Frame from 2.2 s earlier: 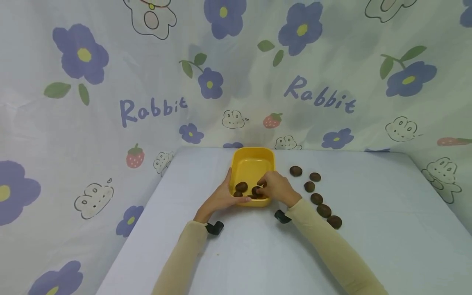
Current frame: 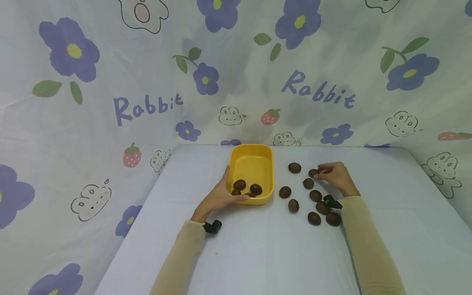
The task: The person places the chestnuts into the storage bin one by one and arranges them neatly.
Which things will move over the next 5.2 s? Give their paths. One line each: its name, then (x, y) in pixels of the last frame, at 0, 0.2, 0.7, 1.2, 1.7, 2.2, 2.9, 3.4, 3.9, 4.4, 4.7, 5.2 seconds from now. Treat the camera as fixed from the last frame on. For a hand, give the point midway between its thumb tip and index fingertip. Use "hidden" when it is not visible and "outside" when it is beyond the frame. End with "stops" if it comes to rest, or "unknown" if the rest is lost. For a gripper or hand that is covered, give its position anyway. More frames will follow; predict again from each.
brown chestnut: (314, 174) (314, 174) (314, 174) (313, 169) (304, 163) (287, 155) (260, 152) (247, 154) (241, 161) (241, 169) (241, 172) (241, 175)
right hand: (310, 172) (309, 173) (309, 173) (308, 168) (299, 162) (283, 155) (255, 152) (241, 155) (234, 162) (234, 170) (235, 173) (235, 176)

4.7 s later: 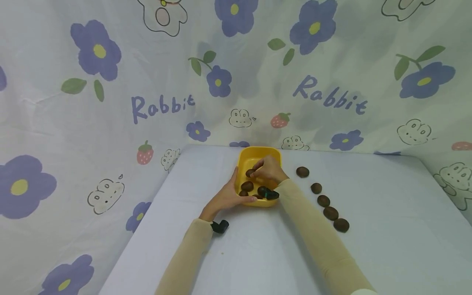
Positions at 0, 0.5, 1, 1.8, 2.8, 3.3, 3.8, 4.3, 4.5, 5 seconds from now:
right hand: (243, 175) (243, 177) (243, 177) (291, 152) (304, 166) (300, 171) (298, 171) (297, 173) (297, 172) (294, 166)

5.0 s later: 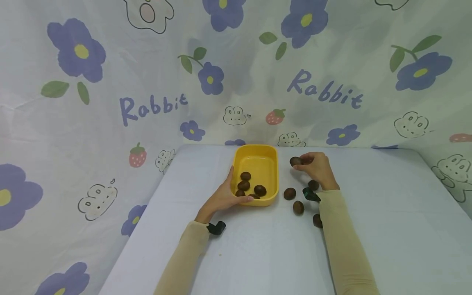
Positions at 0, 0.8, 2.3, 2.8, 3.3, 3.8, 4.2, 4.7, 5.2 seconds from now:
brown chestnut: (296, 161) (279, 156) (259, 174) (259, 177) (257, 178) (256, 180) stops
right hand: (290, 163) (275, 157) (253, 176) (253, 178) (250, 181) (249, 181) (249, 182) (255, 171) (298, 157)

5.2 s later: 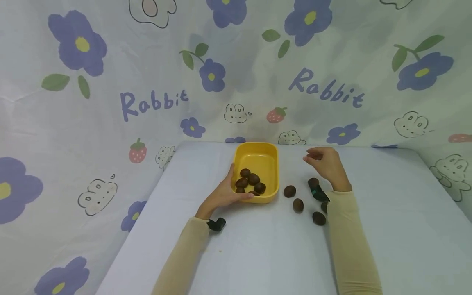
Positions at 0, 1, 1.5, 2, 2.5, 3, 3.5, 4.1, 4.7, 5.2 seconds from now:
brown chestnut: (313, 183) (313, 183) (310, 180) (303, 170) (294, 165) (287, 161) (278, 162) (265, 169) (258, 176) (258, 179)
right hand: (299, 155) (306, 183) (303, 182) (295, 172) (287, 166) (280, 162) (272, 164) (259, 170) (248, 180) (245, 186)

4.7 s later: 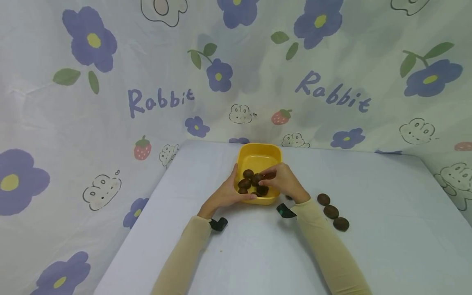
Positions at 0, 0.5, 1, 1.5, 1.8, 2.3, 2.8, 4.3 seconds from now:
brown chestnut: (263, 177) (262, 181) (259, 183) (255, 187) stops
right hand: (251, 180) (249, 187) (246, 188) (247, 190) (247, 190) (265, 167) (318, 164) (337, 228)

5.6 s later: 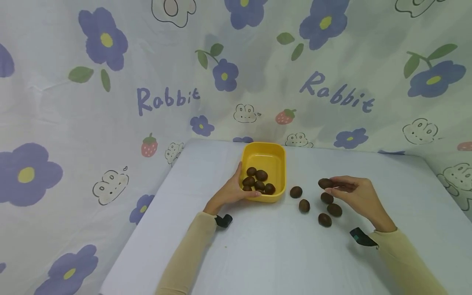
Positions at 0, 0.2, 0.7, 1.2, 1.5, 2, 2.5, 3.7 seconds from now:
brown chestnut: (325, 184) (318, 178) (301, 169) (288, 169) (280, 170) (275, 175) (274, 178) (272, 181)
right hand: (323, 185) (315, 180) (296, 171) (282, 171) (275, 172) (268, 178) (267, 180) (288, 170)

